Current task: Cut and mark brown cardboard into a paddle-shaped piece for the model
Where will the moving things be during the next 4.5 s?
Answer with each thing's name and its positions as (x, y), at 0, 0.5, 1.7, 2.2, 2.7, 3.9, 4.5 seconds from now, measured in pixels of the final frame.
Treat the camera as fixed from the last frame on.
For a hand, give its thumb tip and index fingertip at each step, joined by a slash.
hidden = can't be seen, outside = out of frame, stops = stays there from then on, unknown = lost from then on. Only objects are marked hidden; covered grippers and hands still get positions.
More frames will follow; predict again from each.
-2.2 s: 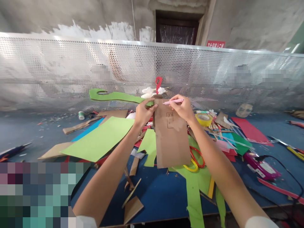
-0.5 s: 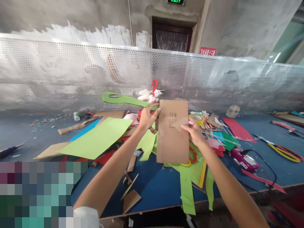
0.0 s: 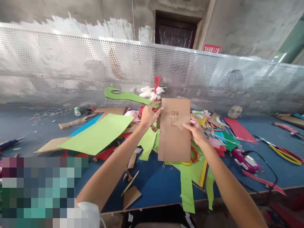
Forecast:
pink pen: (193, 122) (192, 121) (192, 121) (202, 117) (172, 128) (170, 130) (193, 119)
right hand: (182, 124)/(184, 120) (182, 124)/(185, 120) (182, 124)/(184, 119) (192, 117)/(197, 112) (170, 128)/(166, 128) (167, 130)/(164, 130) (186, 122)/(186, 119)

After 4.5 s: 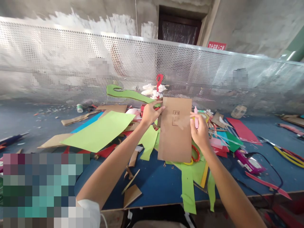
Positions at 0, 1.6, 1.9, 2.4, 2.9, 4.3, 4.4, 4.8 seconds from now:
brown cardboard sheet: (176, 129) (183, 140) (183, 143) (184, 144) stops
pink pen: (196, 118) (200, 128) (204, 125) (180, 131) (177, 135) (181, 133) (184, 130) (182, 121)
green paddle-shaped cutout: (132, 94) (124, 119) stops
left hand: (164, 107)/(163, 103) (168, 126)/(165, 129) (173, 132)/(172, 132) (173, 133)/(171, 137) (173, 133)/(171, 136) (173, 133)/(173, 135) (173, 133)/(173, 134) (172, 134)/(172, 129)
right hand: (189, 121)/(188, 118) (192, 133)/(197, 127) (196, 129)/(200, 125) (174, 135)/(175, 137) (173, 139)/(172, 143) (176, 137)/(177, 139) (178, 132)/(179, 135) (179, 120)/(176, 120)

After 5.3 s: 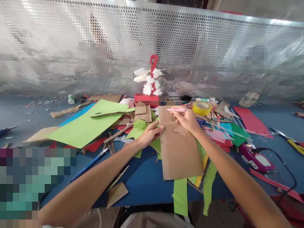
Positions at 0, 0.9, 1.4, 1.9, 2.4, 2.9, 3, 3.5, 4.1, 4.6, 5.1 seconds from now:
brown cardboard sheet: (179, 139) (179, 140) (179, 140) (179, 140) (179, 141) (178, 139) (177, 137) (176, 137) (176, 137) (173, 132) (173, 132)
pink pen: (177, 110) (177, 110) (178, 112) (178, 113) (178, 114) (178, 115) (178, 115) (177, 118) stops
left hand: (166, 127)/(168, 121) (166, 126)/(168, 121) (166, 126)/(168, 121) (166, 126)/(168, 121) (166, 126)/(168, 121) (165, 126)/(167, 121) (164, 125)/(166, 120) (164, 124)/(165, 119) (164, 124)/(165, 120) (161, 121)/(160, 120) (160, 121)/(160, 118)
right hand: (172, 110)/(169, 109) (173, 110)/(171, 109) (173, 111)/(171, 113) (174, 113)/(172, 115) (174, 114)/(173, 117) (174, 115)/(172, 117) (174, 115)/(172, 116) (172, 118)/(170, 120) (172, 118)/(171, 122) (172, 117)/(171, 117) (174, 117)/(174, 119)

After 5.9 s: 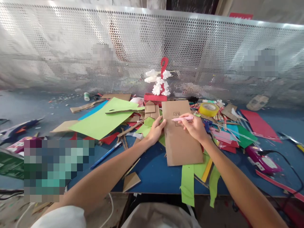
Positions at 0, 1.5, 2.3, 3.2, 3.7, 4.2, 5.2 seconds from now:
brown cardboard sheet: (181, 130) (181, 131) (181, 131) (181, 126) stops
pink pen: (183, 118) (184, 123) (188, 118) (196, 109) stops
left hand: (169, 119)/(168, 118) (169, 119)/(168, 118) (169, 119)/(168, 118) (50, 186)/(68, 166) (17, 209)/(35, 184) (19, 207)/(35, 180) (28, 201)/(52, 174)
right hand: (181, 118)/(180, 120) (181, 122)/(181, 125) (186, 117)/(184, 119) (187, 115)/(193, 113) stops

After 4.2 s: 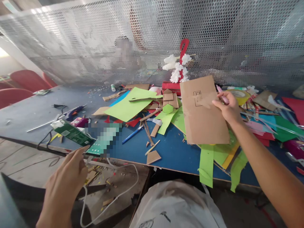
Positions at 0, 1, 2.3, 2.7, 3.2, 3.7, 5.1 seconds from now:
left hand: (82, 161)/(88, 146) (86, 159)/(97, 144) (84, 159)/(94, 144) (82, 159)/(91, 142) (78, 161)/(87, 149) (77, 161)/(83, 147) (148, 127)/(153, 119)

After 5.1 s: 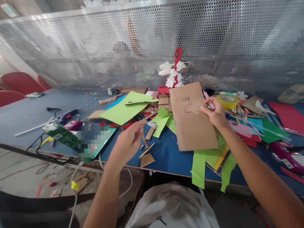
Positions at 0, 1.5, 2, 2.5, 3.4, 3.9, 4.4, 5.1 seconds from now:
brown cardboard sheet: (192, 117) (174, 89) (168, 92) (165, 93) (155, 87) (160, 86) stops
pink pen: (209, 99) (185, 114) (178, 113) stops
yellow-handled scissors: hidden (197, 130) (197, 130) (201, 128) (189, 121) stops
left hand: (143, 130)/(147, 122) (175, 104)/(172, 106) (175, 101)/(177, 109) (173, 100)/(175, 106) (165, 93)/(171, 101) (168, 94)/(174, 102) stops
right hand: (201, 107)/(206, 104) (194, 106)/(189, 112) (191, 115)/(192, 114) (201, 130)/(202, 126) (182, 122)/(185, 123) stops

